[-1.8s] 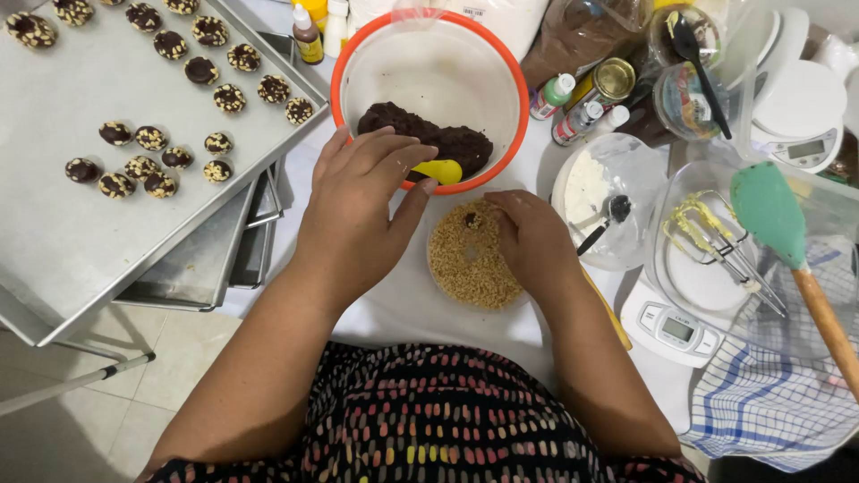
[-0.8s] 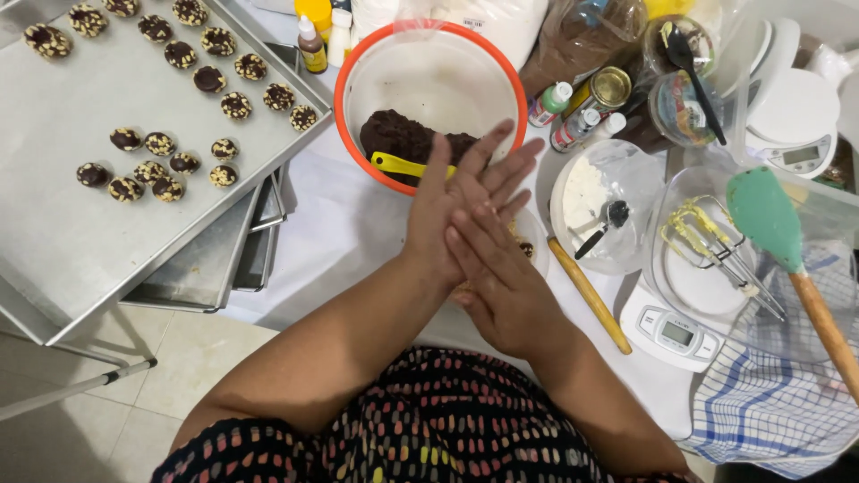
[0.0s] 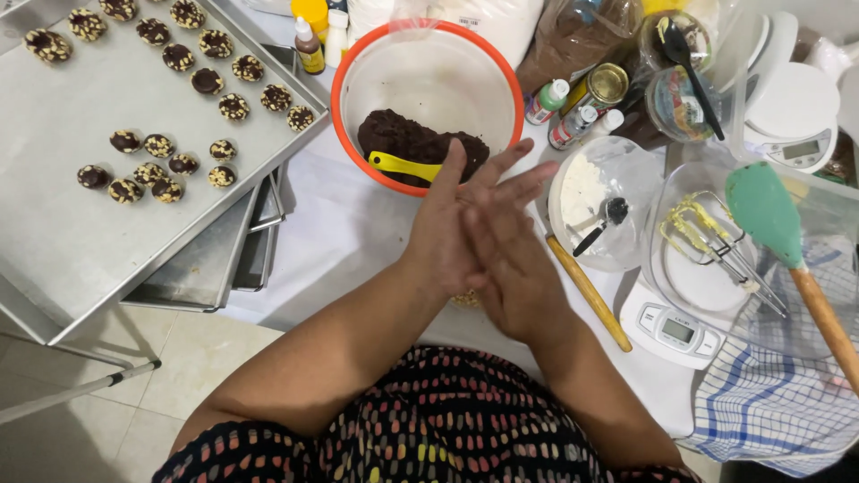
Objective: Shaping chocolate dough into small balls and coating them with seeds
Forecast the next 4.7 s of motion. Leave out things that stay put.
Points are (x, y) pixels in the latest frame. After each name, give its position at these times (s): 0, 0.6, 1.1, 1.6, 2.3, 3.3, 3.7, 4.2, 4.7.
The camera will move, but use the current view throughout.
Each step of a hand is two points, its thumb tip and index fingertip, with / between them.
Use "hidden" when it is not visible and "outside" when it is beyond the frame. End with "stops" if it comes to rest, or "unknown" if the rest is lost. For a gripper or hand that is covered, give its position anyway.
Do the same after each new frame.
seed-coated chocolate ball: hidden hidden (484, 198) (480, 202) (474, 207) (535, 195) (542, 197) (531, 187) (352, 103)
left hand: (453, 141)/(527, 136) (456, 142)/(530, 141) (430, 120)/(510, 109) (447, 102)/(527, 100) (436, 121)/(510, 109) (490, 175)/(504, 190) (541, 216)/(544, 172) (521, 188)/(531, 171) (360, 116)/(351, 91)
right hand: (465, 276)/(465, 209) (454, 302)/(446, 238) (490, 250)/(493, 190) (448, 278)/(438, 219) (544, 212)/(531, 201) (546, 204)/(535, 170) (558, 196)/(544, 157) (585, 185)/(549, 162) (574, 187)/(545, 171)

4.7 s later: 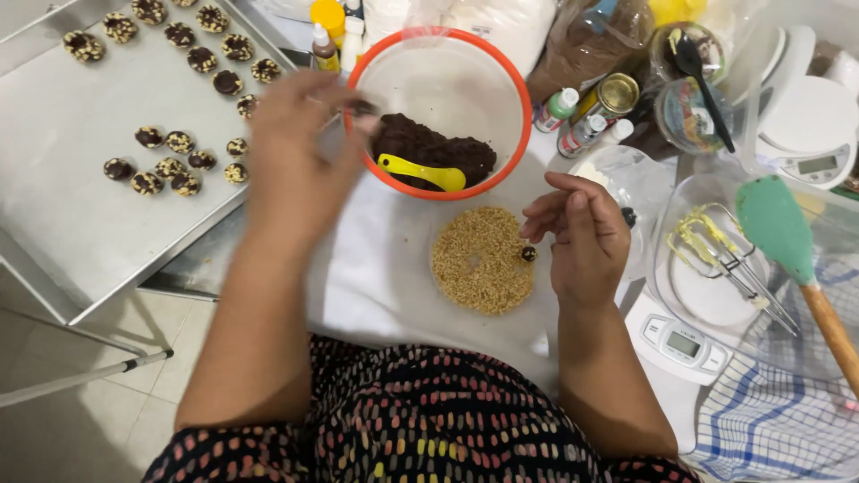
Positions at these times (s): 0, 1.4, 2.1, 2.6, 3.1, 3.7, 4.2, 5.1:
seed-coated chocolate ball: (362, 107) (149, 157) stops
seed-coated chocolate ball: (528, 252) hidden (485, 251) (502, 233) (500, 231) (490, 220) (483, 219) (471, 218)
left hand: (370, 120)/(363, 96) (466, 197)/(475, 165) (456, 188)/(467, 162) (462, 188)/(469, 163) (452, 155)/(489, 145) (455, 141)/(530, 133) (448, 130)/(524, 119) (429, 122)/(504, 105)
right hand: (579, 196)/(550, 179) (535, 266)/(520, 248) (489, 250)/(483, 243) (522, 222)/(506, 210) (506, 240)/(498, 203) (487, 254)/(489, 189) (468, 304)/(454, 241) (484, 291)/(474, 231)

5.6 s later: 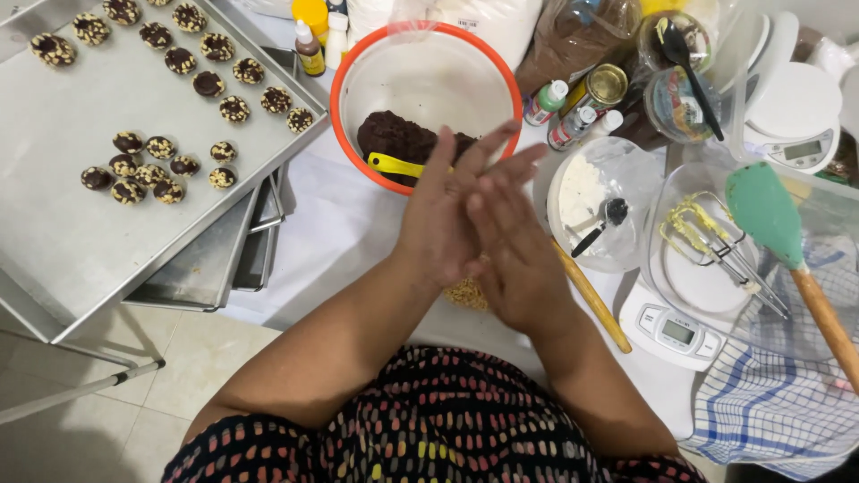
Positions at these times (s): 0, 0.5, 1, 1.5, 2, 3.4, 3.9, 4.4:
seed-coated chocolate ball: (459, 214) (459, 214) (475, 200) (461, 211) (490, 224) (191, 156) (200, 192) (200, 192)
left hand: (439, 133)/(512, 121) (427, 125)/(505, 112) (426, 127)/(502, 111) (417, 122)/(496, 107) (453, 138)/(518, 125) (200, 168)/(189, 146) (176, 137)/(158, 110) (403, 150)/(409, 148)
right hand: (465, 265)/(467, 199) (465, 306)/(444, 244) (482, 255)/(484, 194) (536, 251)/(518, 214) (483, 234)/(485, 208) (523, 216)/(537, 185) (536, 211)/(529, 193) (504, 215)/(491, 210)

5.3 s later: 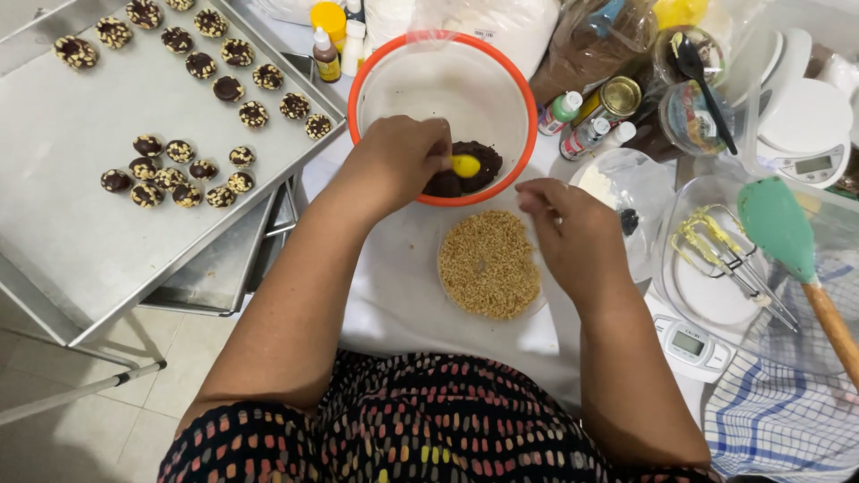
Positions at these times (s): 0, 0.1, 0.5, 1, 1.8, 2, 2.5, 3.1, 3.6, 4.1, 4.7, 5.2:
yellow measuring spoon: (459, 165) (460, 145) (447, 89) (461, 90) (463, 109) (473, 109) (532, 133) (560, 91) (506, 80) (537, 100) (565, 142) (592, 151)
small plain chocolate dough piece: hidden hidden hidden hidden (486, 95) (481, 102) (527, 110) (536, 107) (498, 80) (527, 104) (537, 129) (540, 137)
left hand: (444, 163)/(442, 157) (447, 149)/(447, 140) (450, 97)/(469, 97) (453, 101)/(470, 117) (451, 115)/(456, 138) (459, 113)/(471, 131) (516, 106)/(523, 130) (539, 117)/(543, 137) (479, 70)/(509, 86) (512, 96)/(534, 105) (520, 107)/(543, 140) (529, 111)/(552, 150)
right hand: (528, 195)/(518, 191) (538, 178)/(529, 167) (479, 175)/(495, 144) (498, 158)/(499, 161) (488, 110)/(494, 70) (487, 108)/(487, 85) (533, 116)/(535, 101) (548, 116)/(553, 104) (543, 117)/(530, 110) (539, 106)/(555, 83) (543, 116)/(551, 107) (537, 127)/(547, 114)

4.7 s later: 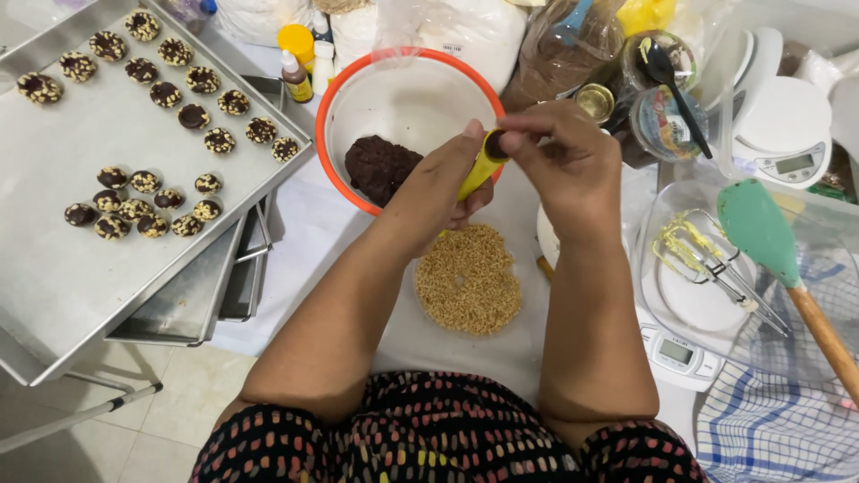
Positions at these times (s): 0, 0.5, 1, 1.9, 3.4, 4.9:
yellow measuring spoon: (481, 169) (486, 175) (484, 172) (477, 177) (464, 137) hidden
small plain chocolate dough piece: (495, 144) (499, 152) (501, 140) (500, 148) (526, 118) hidden
left hand: (474, 123)/(505, 153) (481, 127)/(512, 164) (480, 127)/(511, 166) (481, 136)/(500, 173) (463, 121)/(445, 162) (368, 69)/(460, 51)
right hand: (499, 131)/(506, 121) (496, 141)/(505, 128) (486, 143)/(499, 128) (482, 162)/(495, 126) (551, 115)/(531, 95) (438, 178)/(409, 137)

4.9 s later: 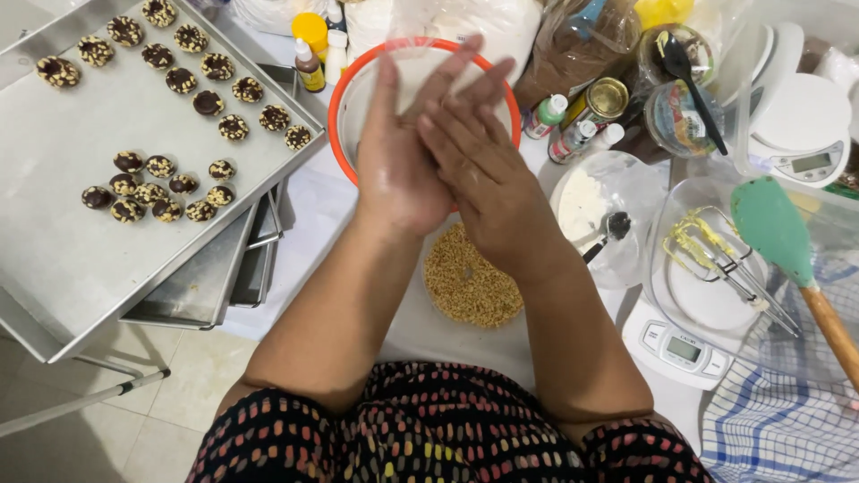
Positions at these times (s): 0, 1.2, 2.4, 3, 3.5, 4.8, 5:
small plain chocolate dough piece: hidden (444, 146) hidden (476, 172) (453, 185) (387, 158) (387, 160)
left hand: (385, 59)/(477, 42) (367, 62)/(464, 34) (379, 89)/(470, 49) (429, 86)/(520, 74) (386, 82)/(468, 47) (321, 76)/(408, 38) (324, 76)/(411, 37)
right hand: (452, 170)/(425, 128) (454, 201)/(448, 129) (468, 270)/(454, 201) (481, 221)/(482, 149) (475, 257)/(462, 184) (514, 227)/(490, 216) (518, 230)/(492, 212)

